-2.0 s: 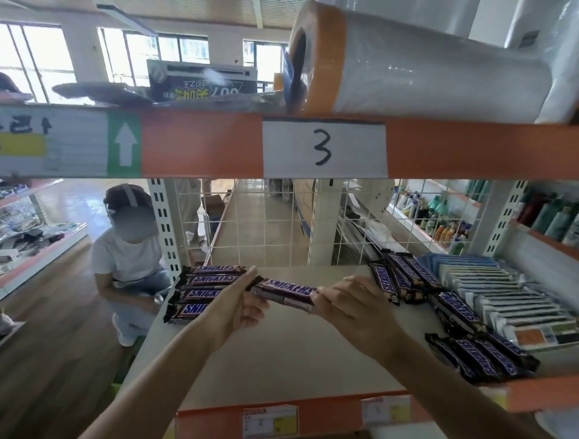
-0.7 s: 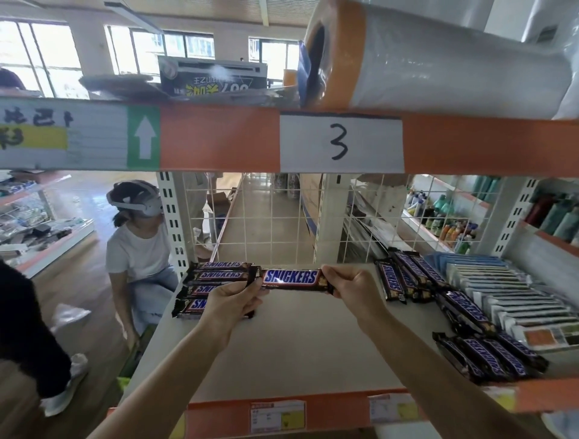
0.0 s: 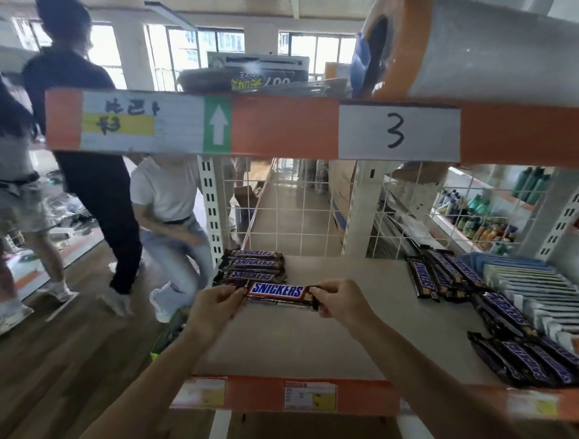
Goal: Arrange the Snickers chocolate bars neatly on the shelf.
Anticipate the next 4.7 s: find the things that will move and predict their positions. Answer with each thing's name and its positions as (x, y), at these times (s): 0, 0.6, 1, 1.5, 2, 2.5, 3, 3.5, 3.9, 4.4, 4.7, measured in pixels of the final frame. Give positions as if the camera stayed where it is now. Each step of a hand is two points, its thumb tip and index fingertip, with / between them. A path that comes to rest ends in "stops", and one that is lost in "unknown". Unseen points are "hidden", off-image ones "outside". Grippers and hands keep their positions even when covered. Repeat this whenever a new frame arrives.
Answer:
Snickers chocolate bar: (276, 291) (244, 310) (243, 308) (248, 304) stops
Snickers chocolate bar: hidden hidden hidden hidden hidden hidden (454, 266) (446, 261) (447, 261) (386, 259) (359, 270)
left hand: (242, 290)/(240, 308) (217, 305)/(212, 322) (215, 300)/(210, 319) (264, 285)/(262, 288) (382, 289)/(366, 278) (419, 285)/(406, 271) (399, 272)/(383, 262) (381, 269)/(368, 260) (373, 270)/(357, 267) (361, 273)/(352, 235) (334, 287)/(334, 265)
right hand: (313, 287)/(308, 288) (285, 303)/(286, 310) (284, 300)/(285, 305) (315, 286)/(312, 275) (404, 293)/(410, 276) (449, 285)/(459, 276) (442, 274)/(456, 273) (441, 269)/(456, 268) (445, 268)/(459, 259) (400, 272)/(409, 258) (373, 278)/(379, 265)

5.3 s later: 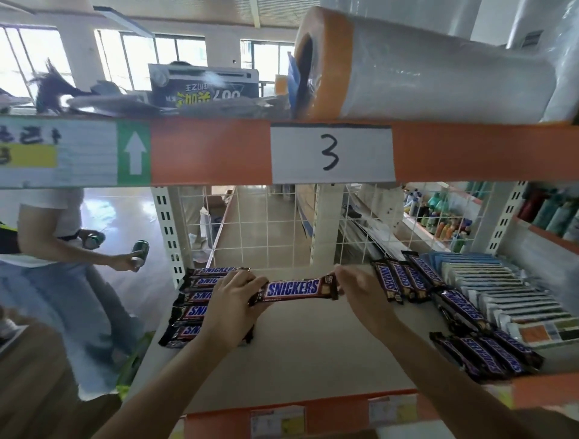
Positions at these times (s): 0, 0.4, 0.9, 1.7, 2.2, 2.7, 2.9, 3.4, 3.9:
Snickers chocolate bar: (294, 289) (290, 294) (284, 291) (197, 361) (186, 359) (198, 350) stops
left hand: (271, 308)/(268, 286) (267, 312)/(263, 286) (251, 299)/(255, 314) (174, 357)/(167, 379) (172, 356)/(159, 377) (180, 309)/(166, 332) (244, 292)/(242, 290) (353, 294)/(341, 271) (355, 283)/(339, 267)
right hand: (337, 262)/(332, 289) (321, 278)/(313, 290) (318, 277)/(309, 285) (236, 337)/(256, 353) (229, 336)/(248, 343) (255, 308)/(270, 315) (286, 301)/(292, 286) (369, 298)/(378, 286) (381, 285)/(398, 281)

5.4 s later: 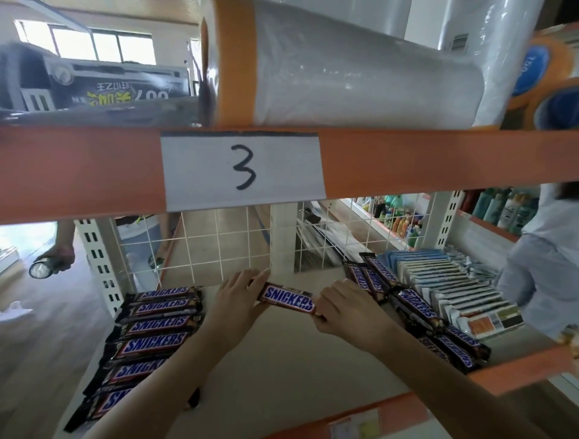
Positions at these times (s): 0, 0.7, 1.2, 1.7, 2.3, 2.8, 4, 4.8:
Snickers chocolate bar: (289, 299) (268, 306) (263, 302) (243, 315) (117, 421) outside outside outside
left hand: (270, 309)/(269, 272) (247, 319)/(242, 301) (238, 317)/(228, 293) (212, 321)/(214, 335) (92, 405)/outside (82, 438)/outside (307, 314)/(293, 298) (317, 289)/(302, 284)
right hand: (311, 309)/(315, 296) (297, 290)/(295, 300) (298, 283)/(291, 297) (281, 288)/(279, 308) (181, 363)/(204, 386) (166, 394)/(185, 399) (304, 312)/(315, 291) (349, 286)/(367, 283)

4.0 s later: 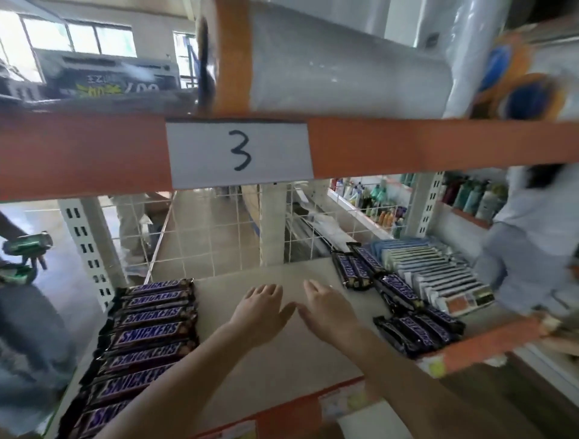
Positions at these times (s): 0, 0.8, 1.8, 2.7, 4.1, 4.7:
Snickers chocolate bar: (346, 270) (346, 264) (333, 262) (256, 281) (225, 286) (174, 279)
left hand: (297, 299)/(283, 285) (306, 276)/(292, 273) (282, 291)/(271, 278) (234, 300)/(228, 281) (193, 296)/(194, 306) (137, 290)/(144, 295)
right hand: (295, 298)/(304, 279) (337, 273)/(354, 270) (327, 267)/(340, 266) (277, 285)/(280, 267) (258, 263)/(253, 279) (209, 269)/(209, 268)

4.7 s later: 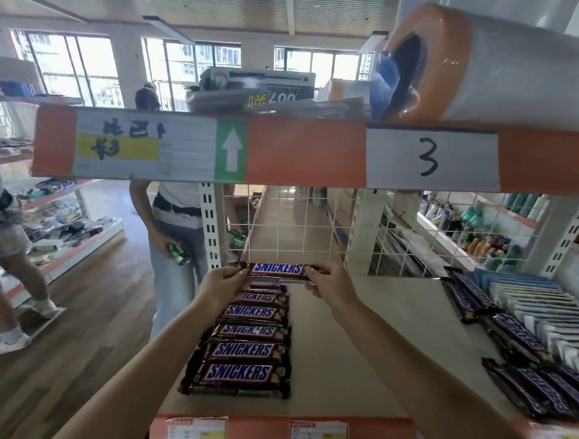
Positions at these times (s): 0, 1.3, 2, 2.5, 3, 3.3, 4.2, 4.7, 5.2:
Snickers chocolate bar: (277, 269) (259, 268) stops
Snickers chocolate bar: (471, 289) (471, 289) (471, 289) (471, 289) (469, 286) (464, 285) (407, 280) (363, 289) (355, 293)
left hand: (246, 271)/(252, 278) (226, 266)/(229, 267) (352, 289)/(344, 276) (435, 303)/(417, 279) (428, 296)/(405, 271) (408, 288)/(387, 265) (379, 304)/(368, 260) (342, 302)/(339, 281) (334, 307)/(331, 288)
right hand: (307, 266)/(305, 265) (276, 273)/(284, 262) (378, 292)/(386, 287) (474, 308)/(484, 301) (471, 292)/(485, 286) (469, 291)/(477, 294) (437, 294)/(433, 273) (380, 301)/(392, 261) (384, 280)/(376, 289)

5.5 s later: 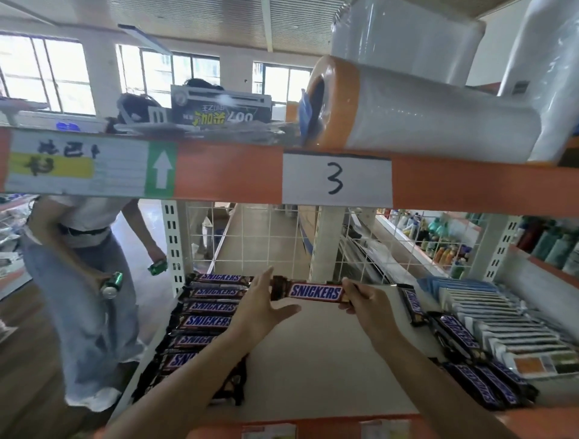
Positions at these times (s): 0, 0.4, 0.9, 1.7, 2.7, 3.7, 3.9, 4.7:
Snickers chocolate bar: (315, 291) (298, 293) (260, 294) (213, 295) (223, 291) stops
left hand: (299, 303)/(282, 271) (275, 292)/(274, 299) (234, 289)/(238, 303) (187, 292)/(185, 310) (220, 278)/(217, 269) (367, 307)/(353, 290) (353, 300)/(342, 281) (333, 296)/(318, 280)
right hand: (343, 279)/(336, 284) (326, 280)/(319, 286) (293, 285)/(285, 290) (232, 305)/(236, 299) (260, 290)/(270, 280) (407, 308)/(416, 304) (403, 301)/(417, 300) (405, 298)/(415, 300)

